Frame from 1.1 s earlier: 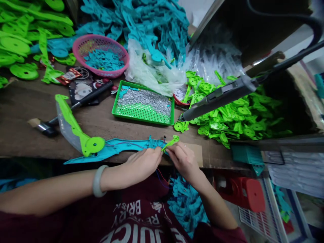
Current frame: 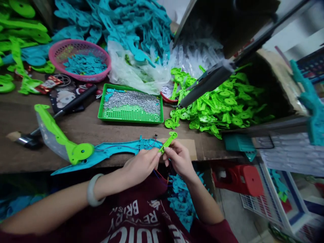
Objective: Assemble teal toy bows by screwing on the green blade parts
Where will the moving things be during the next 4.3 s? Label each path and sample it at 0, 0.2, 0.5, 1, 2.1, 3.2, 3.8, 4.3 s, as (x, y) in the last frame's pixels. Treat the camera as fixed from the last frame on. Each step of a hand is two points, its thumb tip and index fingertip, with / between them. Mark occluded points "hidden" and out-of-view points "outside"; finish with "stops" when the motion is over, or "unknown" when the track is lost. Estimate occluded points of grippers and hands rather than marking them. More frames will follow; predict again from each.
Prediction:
green plastic arm half with round hub, ribbed inner side: (169, 142) (190, 139) (275, 139) (188, 148) (186, 148) (183, 147) (180, 148) (179, 149)
left hand: (160, 153)/(157, 163) (177, 147)/(177, 146) (207, 168)/(204, 150) (177, 161)/(182, 160) (169, 160)/(171, 154) (171, 160)/(171, 159) (171, 157)/(168, 160) (163, 151)/(160, 155)
right hand: (164, 147)/(161, 147) (185, 143)/(181, 141) outside/(319, 148) (200, 137)/(196, 140) (194, 136)/(191, 139) (180, 154)/(178, 152) (174, 152)/(177, 154) (174, 151)/(177, 153)

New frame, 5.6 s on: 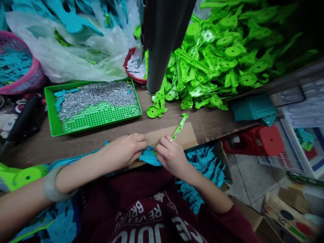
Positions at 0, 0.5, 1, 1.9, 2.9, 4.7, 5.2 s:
green plastic arm half with round hub, ribbed inner side: (175, 134) (174, 135) (174, 136) (174, 135) (172, 135) hidden (161, 135)
right hand: (156, 150)/(155, 152) (156, 154)/(156, 154) (151, 156)/(148, 152) (155, 147)/(155, 150) (154, 157)/(148, 152) unknown

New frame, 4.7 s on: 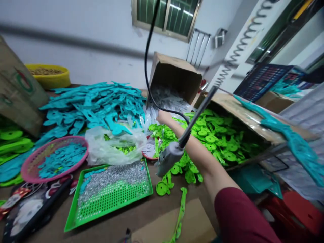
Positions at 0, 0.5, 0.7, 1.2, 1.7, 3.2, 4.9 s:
green plastic arm half with round hub, ribbed inner side: hidden (174, 220) (176, 233) (176, 233) (177, 228) (176, 224) hidden
translucent plastic blade insert: hidden (189, 85) (195, 118) outside (188, 231) (180, 229) hidden

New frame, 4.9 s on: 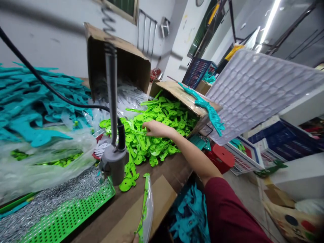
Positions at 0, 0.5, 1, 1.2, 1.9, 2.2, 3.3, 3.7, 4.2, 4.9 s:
green plastic arm half with round hub, ribbed inner side: hidden hidden (145, 214) (144, 206) (146, 206) (146, 206) (146, 206) (147, 195) hidden hidden
translucent plastic blade insert: hidden hidden (150, 214) (149, 207) (150, 204) (150, 204) (150, 204) (150, 204) (153, 198) (156, 207)
green plastic arm cover with round hub, smooth side: hidden hidden hidden (169, 123) (139, 235) (176, 241) (152, 201) (148, 206) (143, 207) (147, 206)
right hand: (145, 135)/(142, 130) (162, 108)/(164, 104) (158, 111)/(163, 108) (156, 124)/(168, 121) outside outside outside/(139, 224) outside/(131, 233) outside/(131, 242) (155, 187)/(166, 198)

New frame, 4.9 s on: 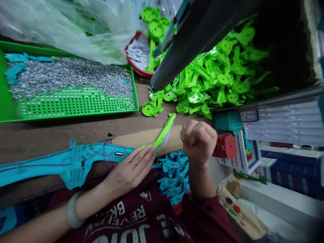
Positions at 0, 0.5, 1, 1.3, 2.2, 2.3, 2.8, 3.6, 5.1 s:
translucent plastic blade insert: (163, 142) (160, 149) (162, 150) (164, 147) (160, 152) (158, 154) (157, 146) (155, 152) (156, 147)
green plastic arm cover with round hub, smooth side: (161, 137) (157, 140) (158, 142) (160, 142) (162, 142) (161, 141) (150, 140) (141, 148) (147, 142)
gray electric screwdriver: (202, 34) (202, 34) (202, 34) (202, 34) (202, 34) (202, 34) (202, 34) (83, 16) (169, 228)
left hand: (143, 167)/(156, 158) (133, 176)/(148, 167) (133, 175)/(145, 169) (149, 161)/(146, 145) (151, 153)/(150, 147) (145, 154)/(146, 146) (132, 174)/(140, 159) (125, 176)/(134, 163) (124, 169)/(133, 158)
right hand: (199, 126)/(196, 143) (173, 110)/(178, 118) (174, 122)/(172, 128) (176, 123)/(172, 126) (160, 141)/(160, 147) (159, 140)/(160, 147) (173, 90)/(171, 61) (32, 47)/(55, 36) (138, 200)/(140, 181)

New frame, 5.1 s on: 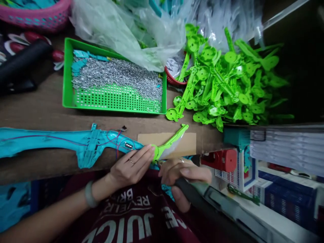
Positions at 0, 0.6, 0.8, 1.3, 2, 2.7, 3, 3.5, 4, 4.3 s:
translucent plastic blade insert: (171, 148) (168, 148) (164, 151) (165, 150) (172, 146) (171, 148) (168, 150) (167, 150) (172, 144) (171, 146)
green plastic arm cover with round hub, smooth side: (169, 143) (164, 144) (162, 146) (163, 145) (172, 139) (170, 142) (165, 146) (164, 145) (170, 139) (171, 140)
gray electric screwdriver: (223, 213) (233, 83) (182, 52) (179, 51) (213, 88) (257, 135) (189, 48) (175, 50) (302, 96) (253, 138)
left hand: (147, 163)/(155, 155) (148, 163)/(155, 153) (148, 162)/(155, 152) (151, 162)/(158, 152) (152, 162)/(162, 151) (155, 162)/(162, 152) (157, 163)/(160, 153) (156, 162)/(160, 153) (151, 163)/(160, 153) (151, 163)/(160, 153)
right hand: (174, 191)/(186, 176) (184, 88)/(177, 76) (125, 55)/(134, 43) (128, 60)/(138, 51) unknown

